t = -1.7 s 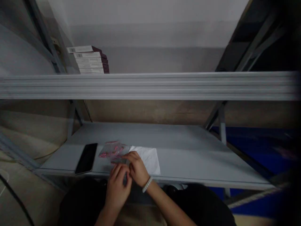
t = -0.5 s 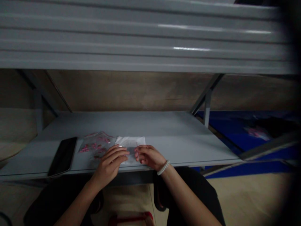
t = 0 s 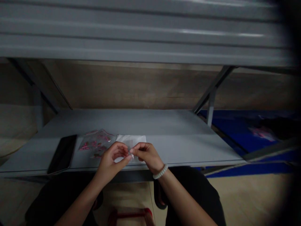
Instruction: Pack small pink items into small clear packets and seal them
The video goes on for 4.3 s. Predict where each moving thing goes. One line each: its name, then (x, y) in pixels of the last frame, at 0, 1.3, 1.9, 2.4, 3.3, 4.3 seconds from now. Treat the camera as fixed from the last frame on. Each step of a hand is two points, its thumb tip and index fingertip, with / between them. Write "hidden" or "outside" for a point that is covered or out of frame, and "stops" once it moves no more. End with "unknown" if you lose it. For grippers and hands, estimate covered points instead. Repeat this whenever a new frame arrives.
small clear zip packet: (130, 153) (125, 162) (123, 163) (123, 157) (126, 156) (120, 143)
bunch of small pink items: hidden hidden (125, 172) (124, 168) (122, 161) hidden
left hand: (130, 156)/(127, 151) (126, 159)/(124, 168) (119, 158)/(114, 164) (119, 159)/(119, 160) (131, 158)/(129, 145) (127, 144)/(121, 134)
right hand: (129, 150)/(133, 153) (123, 158)/(127, 160) (124, 157)/(128, 159) (132, 154)/(135, 154) (134, 145)/(136, 144) (142, 133)/(136, 131)

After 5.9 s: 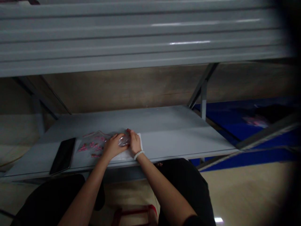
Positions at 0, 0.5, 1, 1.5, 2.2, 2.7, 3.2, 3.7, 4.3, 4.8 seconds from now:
small clear zip packet: (124, 140) (125, 140) hidden hidden (121, 139) (117, 135) (116, 143) (109, 138) (112, 142) (102, 138)
left hand: (127, 145)/(126, 136) (129, 145)/(127, 138) (131, 144)/(130, 137) (129, 145)/(129, 136) (124, 145)/(124, 135) (125, 139)/(122, 127) (118, 138)/(117, 139) (111, 134)/(112, 136) (119, 139)/(119, 140) (109, 129)/(111, 132)
right hand: (132, 130)/(126, 130) (132, 129)/(126, 130) (132, 130)/(126, 130) (134, 129)/(127, 129) (139, 128)/(132, 129) (123, 135)/(123, 135) (125, 141)/(125, 142) (124, 136)/(125, 139) (124, 137)/(123, 140) (117, 131)/(119, 132)

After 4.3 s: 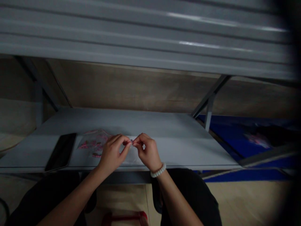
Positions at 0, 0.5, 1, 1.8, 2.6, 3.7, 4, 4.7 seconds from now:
small clear zip packet: (131, 149) (124, 144) (133, 121) (132, 128) stops
small clear zip packet: hidden hidden hidden hidden (130, 146) (126, 151) (125, 146) (126, 147)
bunch of small pink items: hidden hidden hidden hidden hidden (119, 161) (120, 157) (120, 151)
left hand: (129, 143)/(129, 145) (119, 131)/(120, 133) (102, 125)/(103, 120) (101, 134)/(103, 135) (124, 150)/(130, 143) (125, 148)/(123, 153) (120, 145)/(117, 151) (132, 155)/(131, 140)
right hand: (135, 142)/(133, 145) (128, 134)/(129, 135) (137, 121)/(135, 119) (134, 128)/(131, 122) (134, 141)/(135, 144) (128, 149)/(128, 151) (129, 146)/(133, 148) (134, 147)/(136, 145)

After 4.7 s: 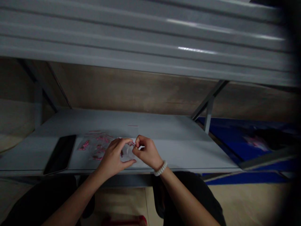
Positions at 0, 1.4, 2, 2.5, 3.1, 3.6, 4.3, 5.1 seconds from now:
small clear zip packet: (128, 150) (129, 145) (133, 145) (133, 144) (132, 144) (129, 141) (128, 141) (127, 147)
left hand: (133, 159)/(133, 143) (131, 150)/(130, 142) (132, 150)/(131, 144) (134, 149)/(133, 143) (131, 152)/(131, 143) (131, 147)/(133, 134) (130, 143)/(127, 132) (121, 142)/(121, 145)
right hand: (135, 150)/(137, 148) (139, 135)/(131, 134) (139, 135)/(132, 136) (138, 135)/(131, 138) (139, 135)/(131, 137) (144, 134)/(136, 134) (134, 143)/(135, 144) (130, 147)/(130, 138)

